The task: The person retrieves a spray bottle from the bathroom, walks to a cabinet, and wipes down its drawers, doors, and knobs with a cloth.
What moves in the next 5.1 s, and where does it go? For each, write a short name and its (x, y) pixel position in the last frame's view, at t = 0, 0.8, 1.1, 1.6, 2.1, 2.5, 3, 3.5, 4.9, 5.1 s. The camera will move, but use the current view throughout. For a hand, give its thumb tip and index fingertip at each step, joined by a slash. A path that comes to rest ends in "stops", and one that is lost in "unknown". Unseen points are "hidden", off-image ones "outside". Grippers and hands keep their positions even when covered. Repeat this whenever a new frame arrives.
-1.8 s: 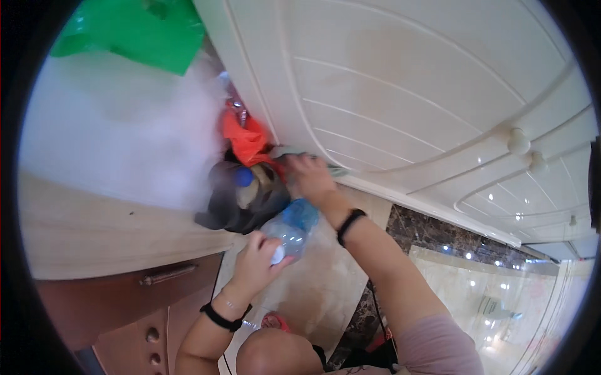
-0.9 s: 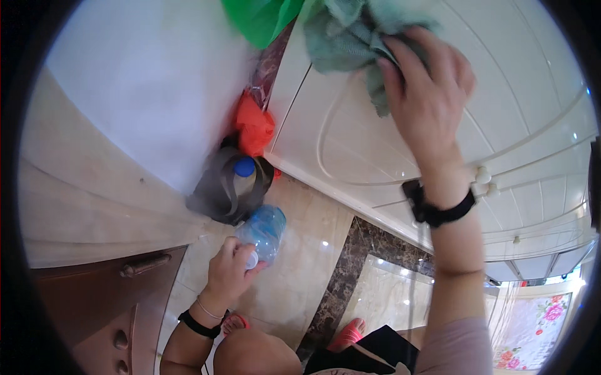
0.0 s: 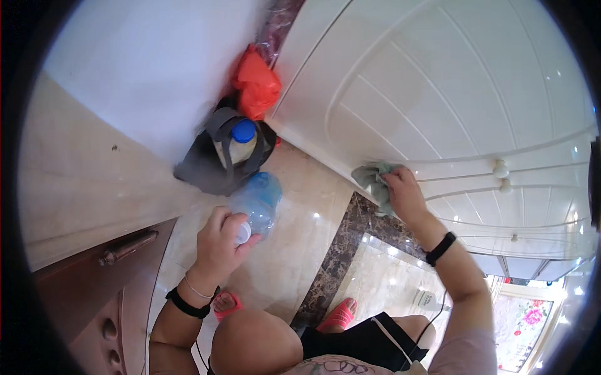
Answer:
green cleaning cloth: (376, 182) (356, 176) (331, 162) (448, 173) (332, 91) hidden hidden hidden (465, 221) (503, 189)
clear plastic bottle with blue label and white cap: (254, 206) (254, 201) (261, 202) (303, 171) (294, 163) stops
left hand: (255, 239)/(245, 218) (247, 235)/(232, 214) (260, 233)/(252, 210) (310, 189)/(312, 164) (253, 243)/(248, 221) (204, 276)/(193, 253) (250, 314)/(249, 288) (138, 257)/(119, 194) unknown
right hand: (386, 189)/(383, 178) (366, 178)/(375, 178) (333, 181)/(328, 165) (448, 187)/(455, 178) (306, 96)/(285, 80) unknown

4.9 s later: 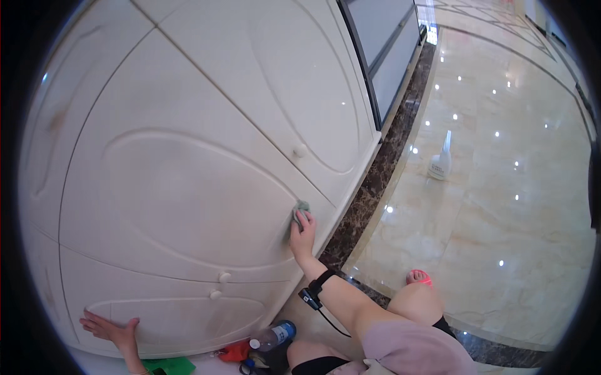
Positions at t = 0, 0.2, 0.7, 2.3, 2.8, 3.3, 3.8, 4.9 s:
green cleaning cloth: (300, 211) (244, 206) (350, 181) (207, 24) outside (178, 18) outside outside
left hand: (126, 319)/(83, 313) (117, 325)/(77, 319) (108, 329)/(72, 317) unknown
right hand: (290, 222)/(292, 208) (245, 224)/(239, 207) (344, 188)/(347, 178) (221, 16)/(234, 11) outside (193, 18)/(204, 3) outside (145, 4)/outside

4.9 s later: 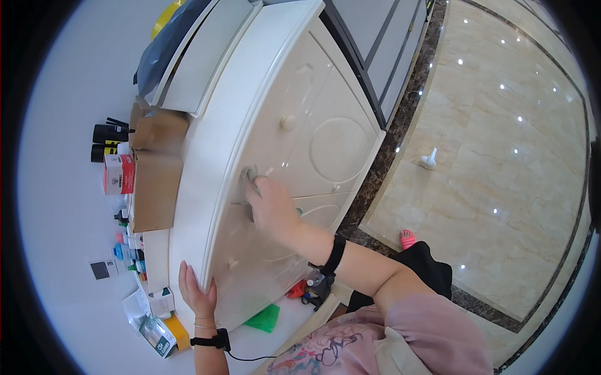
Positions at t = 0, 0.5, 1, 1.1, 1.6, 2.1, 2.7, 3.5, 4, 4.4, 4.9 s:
green cleaning cloth: (249, 184) (273, 146) (283, 153) (282, 155) (273, 176) (297, 166) (297, 130) (292, 94) (334, 50) (335, 45) (289, 22)
right hand: (255, 193)/(247, 176) (280, 162)/(277, 140) (283, 139)/(296, 136) (279, 144)/(292, 141) (271, 168)/(281, 158) (302, 167)/(294, 158) (301, 117)/(307, 109) (297, 77)/(307, 70) (334, 52)/(344, 43) (338, 35)/(344, 30) (294, 24)/(298, 21)

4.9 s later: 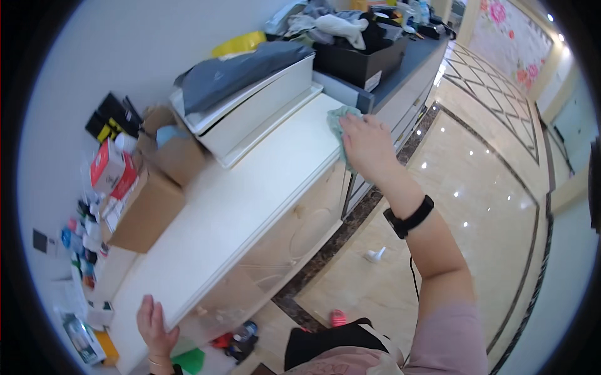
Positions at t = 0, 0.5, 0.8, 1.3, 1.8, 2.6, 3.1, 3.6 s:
green cleaning cloth: (341, 126) (342, 104) (340, 117) (295, 303) (260, 272) (187, 313) (207, 296) (229, 314)
left hand: (169, 325)/(156, 304) (176, 322)/(164, 301) (173, 322)/(159, 299) (181, 315)/(161, 293) (128, 333)/(120, 321) (136, 335)/(129, 321) stops
right hand: (346, 130)/(347, 128) (356, 112)/(353, 109) (343, 123)/(342, 120) (295, 288)/(287, 289) (261, 267)/(265, 258) (189, 318)/(187, 315) (213, 295)/(219, 290) (229, 313)/(230, 306)

